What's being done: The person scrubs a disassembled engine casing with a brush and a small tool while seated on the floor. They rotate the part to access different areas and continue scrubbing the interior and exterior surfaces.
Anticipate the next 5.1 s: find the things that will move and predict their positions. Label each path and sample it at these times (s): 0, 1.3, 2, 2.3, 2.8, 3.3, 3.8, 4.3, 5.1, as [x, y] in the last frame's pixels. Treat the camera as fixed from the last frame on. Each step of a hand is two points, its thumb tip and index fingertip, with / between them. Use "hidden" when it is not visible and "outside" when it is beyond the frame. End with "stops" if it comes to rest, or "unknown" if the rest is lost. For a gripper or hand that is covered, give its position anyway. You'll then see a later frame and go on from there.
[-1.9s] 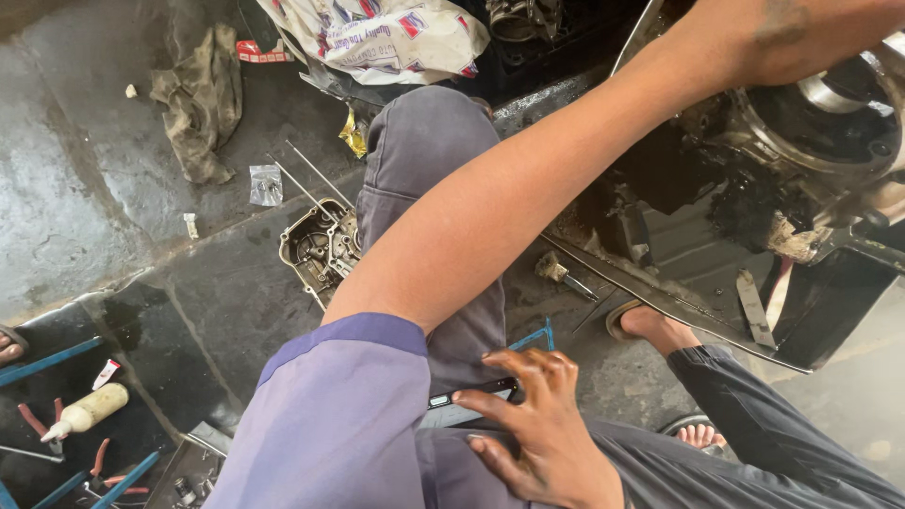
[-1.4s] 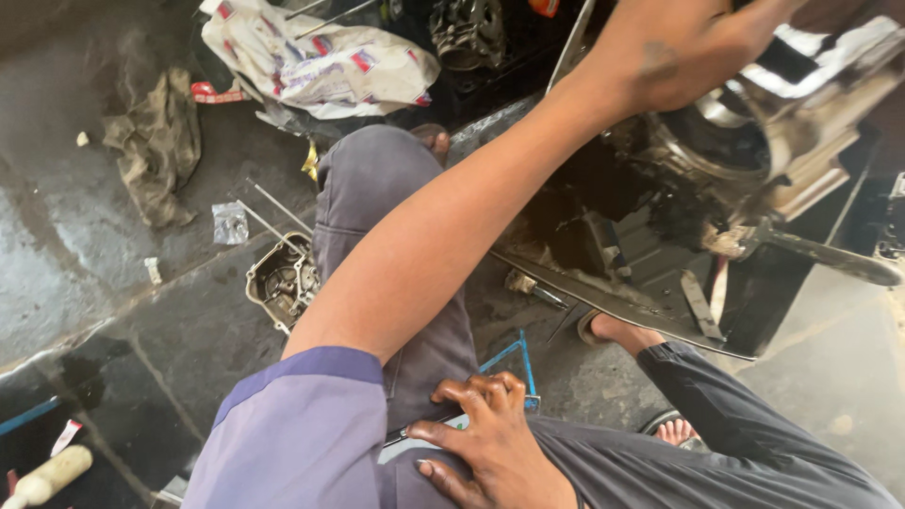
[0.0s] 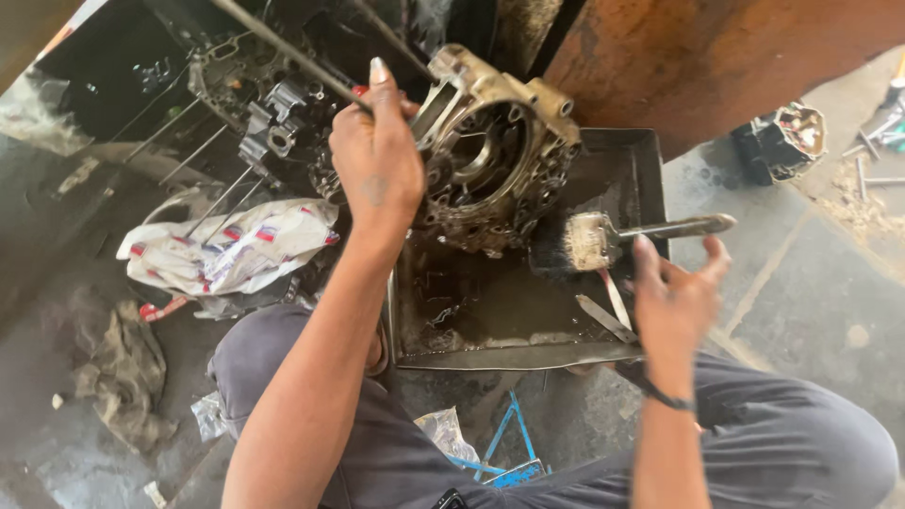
engine casing half with two long studs: [488, 156] [503, 155] [511, 161] [515, 160] [529, 162] [543, 165] [541, 165] [534, 157] [538, 150]
long-handled paintbrush with black bristles: [629, 235] [556, 251] [540, 264] [592, 264] [660, 232] [693, 236] [599, 277] [534, 293] [586, 312]
left hand: [381, 69]/[415, 124] [464, 79]/[441, 125] [462, 101]/[433, 145] [480, 98]/[450, 137] [512, 91]/[475, 131] [519, 115]/[481, 153] [502, 106]/[467, 140] [495, 100]/[457, 137] [496, 81]/[463, 120]
right hand: [635, 244]/[693, 243] [529, 180]/[512, 151] [516, 193]/[522, 152] [550, 201]/[571, 158] [588, 172]/[627, 132] [624, 184]/[644, 138] [532, 237]/[539, 207] [535, 252]/[530, 205] [530, 255]/[543, 223]

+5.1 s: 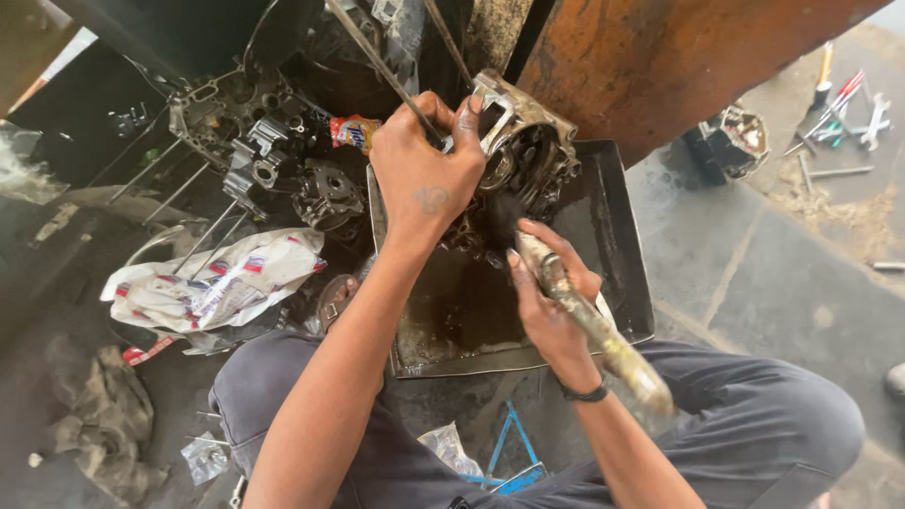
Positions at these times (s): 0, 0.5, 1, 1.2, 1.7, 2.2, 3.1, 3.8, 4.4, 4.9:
engine casing half with two long studs: [516, 158] [493, 157] [489, 159] [477, 159] [474, 166] [469, 166] [467, 186] [437, 194] [444, 195] [456, 190]
long-handled paintbrush with black bristles: [573, 304] [619, 265] [575, 298] [614, 258] [592, 272] [571, 299] [584, 274] [602, 227] [582, 275] [543, 335]
left hand: [474, 101]/[447, 137] [449, 88]/[421, 140] [436, 87]/[411, 141] [422, 80]/[401, 132] [414, 91]/[387, 140] [414, 95]/[391, 143] [433, 154]/[395, 177] [388, 162]/[355, 185] [385, 153]/[360, 178] [413, 146]/[387, 181]
right hand: [516, 257]/[526, 226] [557, 225]/[581, 198] [535, 248]/[546, 220] [547, 236]/[556, 204] [545, 243]/[549, 213] [521, 257]/[524, 238] [537, 227]/[548, 197] [535, 214]/[550, 191] [538, 236]/[548, 210] [505, 285]/[510, 248]

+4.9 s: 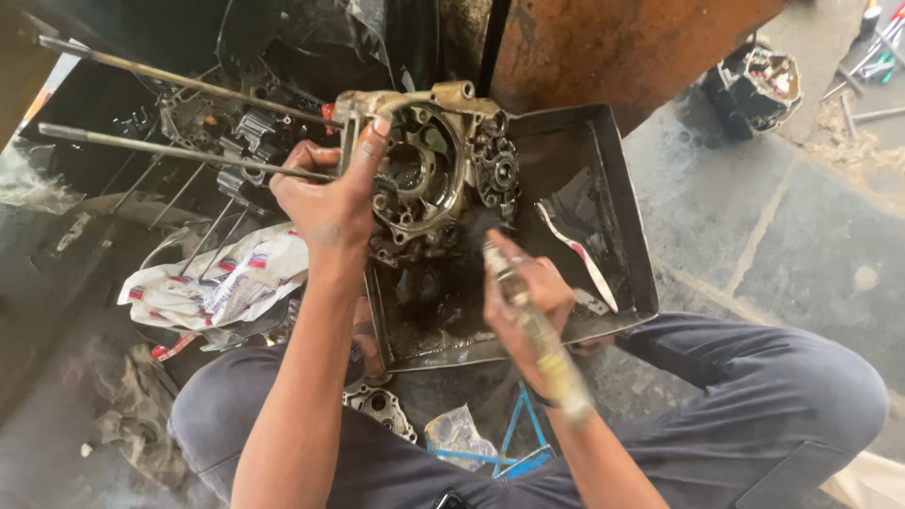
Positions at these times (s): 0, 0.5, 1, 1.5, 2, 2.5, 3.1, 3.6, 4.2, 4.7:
engine casing half with two long studs: [427, 167] [426, 178] [430, 174] [431, 174] [431, 173] [506, 213] [441, 212] [430, 200] [432, 203] [433, 211]
long-handled paintbrush with black bristles: [529, 317] [559, 286] [534, 307] [496, 331] [517, 327] [707, 311] [615, 288] [622, 264] [559, 233] [570, 235]
left hand: [375, 123]/[353, 163] [375, 136]/[358, 177] [374, 137]/[356, 178] [378, 138]/[361, 179] [389, 138]/[364, 178] [489, 197]/[444, 174] [351, 94]/[397, 121] [338, 56]/[383, 100] [400, 68]/[414, 69] [406, 79]/[419, 83]
right hand: [488, 265]/[488, 226] [503, 261]/[517, 226] [486, 270]/[493, 236] [473, 277]/[479, 241] [488, 283]/[488, 249] [628, 252]/[657, 228] [553, 258]/[562, 239] [548, 234]/[558, 205] [507, 202]/[510, 182] [511, 195]/[520, 174]

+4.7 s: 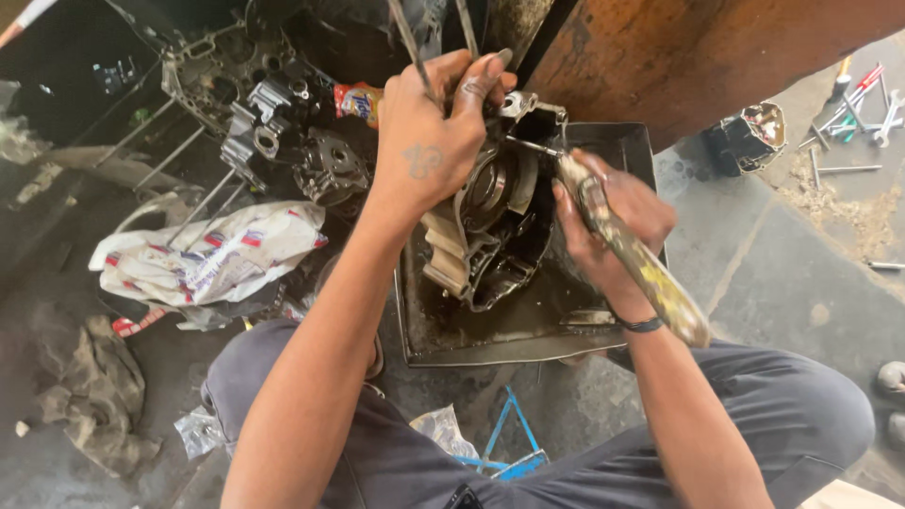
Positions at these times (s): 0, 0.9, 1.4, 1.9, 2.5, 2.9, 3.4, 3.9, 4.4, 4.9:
engine casing half with two long studs: [492, 201] [490, 205] [477, 200] [488, 208] [478, 190] [470, 191] [470, 189] [484, 191] [497, 186] [501, 188]
long-handled paintbrush with black bristles: [619, 240] [650, 219] [593, 266] [582, 261] [630, 312] [563, 265] [547, 274] [529, 293] [548, 275] [577, 271]
left hand: [493, 60]/[498, 67] [478, 70]/[480, 100] [452, 72]/[462, 99] [474, 78]/[476, 98] [440, 56]/[455, 83] [413, 54]/[433, 99] [407, 66]/[431, 103] [422, 70]/[443, 107] [437, 76]/[457, 107] [439, 90]/[459, 116]
right hand: [563, 194]/[576, 174] [580, 193]/[590, 187] [554, 224]/[562, 208] [546, 222]/[554, 202] [585, 281]/[598, 277] [515, 230]/[533, 209] [499, 229]/[510, 208] [503, 278]/[495, 243] [537, 290]/[511, 260] [511, 276]/[525, 261]

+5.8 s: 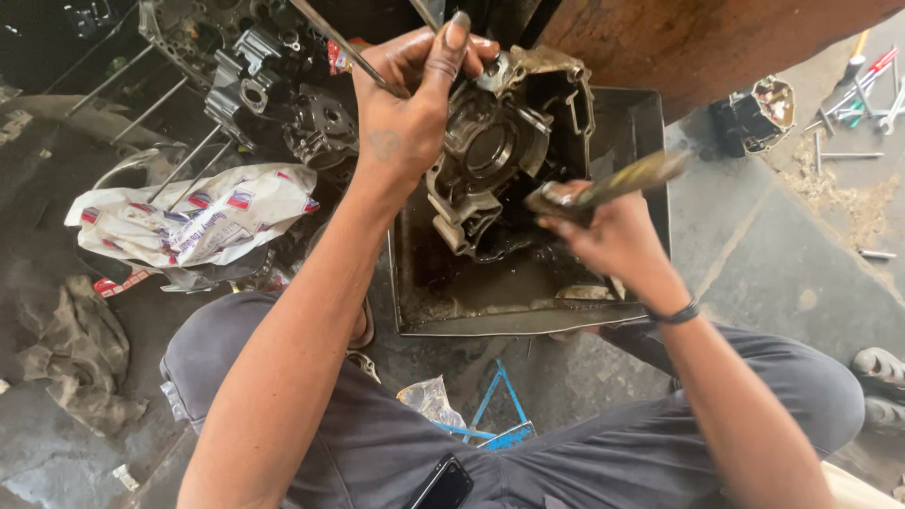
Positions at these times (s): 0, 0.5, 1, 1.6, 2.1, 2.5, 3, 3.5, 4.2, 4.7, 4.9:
engine casing half with two long studs: [505, 150] [505, 153] [512, 146] [503, 150] [482, 161] [474, 159] [480, 164] [491, 162] [490, 169] stops
long-handled paintbrush with black bristles: [594, 195] [585, 260] [581, 265] [601, 202] [636, 210] [573, 173] [546, 195] [576, 151] [575, 168] [629, 212] [661, 217]
left hand: [459, 28]/[478, 67] [453, 32]/[473, 72] [464, 27]/[479, 71] [447, 56]/[468, 86] [382, 65]/[404, 84] [381, 61]/[398, 88] [389, 62]/[404, 80] [409, 63]/[425, 75] [415, 67]/[430, 90] [399, 68]/[419, 88] [406, 64]/[425, 88]
right hand: [561, 237]/[551, 211] [568, 275]/[538, 233] [560, 259]/[545, 227] [571, 190]/[592, 166] [562, 183]/[588, 150] [529, 175]/[539, 154] [553, 164]/[557, 130] [555, 153]/[558, 134] [549, 167]/[564, 159] [575, 192]/[595, 180] [595, 194]/[628, 165]

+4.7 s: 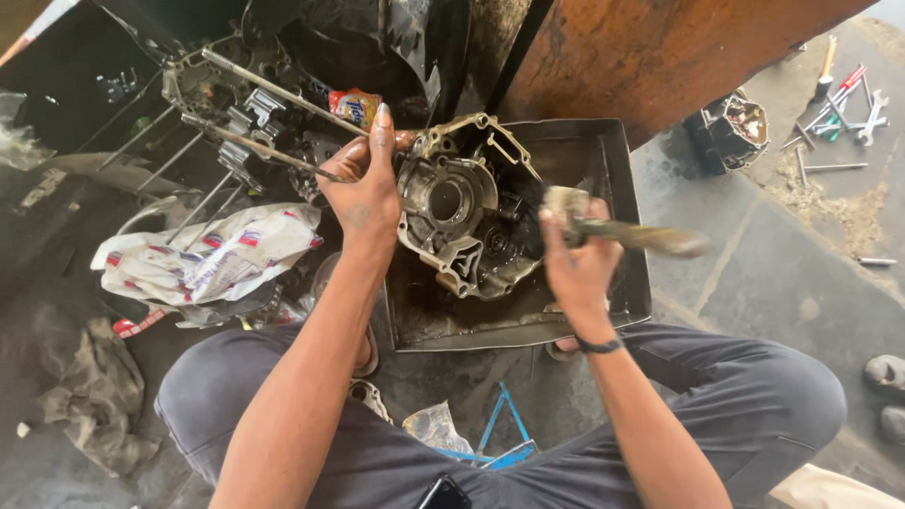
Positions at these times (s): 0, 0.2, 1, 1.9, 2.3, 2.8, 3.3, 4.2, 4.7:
engine casing half with two long studs: [467, 206] [472, 203] [472, 200] [474, 199] [470, 201] [476, 198] stops
long-handled paintbrush with black bristles: [601, 229] [629, 231] [588, 248] [575, 276] [598, 271] [523, 271] [548, 256] [562, 258] [636, 228]
left hand: [385, 117]/[403, 132] [390, 113]/[409, 132] [396, 105]/[415, 127] [394, 118]/[414, 137] [389, 115]/[411, 130] [405, 105]/[430, 125] [399, 116]/[422, 134] [424, 117]/[444, 138] [417, 114]/[435, 129]
right hand: [551, 214]/[568, 202] [568, 215]/[595, 187] [557, 224]/[574, 194] [533, 246]/[546, 226] [541, 243]/[555, 222] [497, 234]/[479, 214] [504, 239]/[504, 211] [482, 259]/[465, 231] [549, 209]/[550, 187]

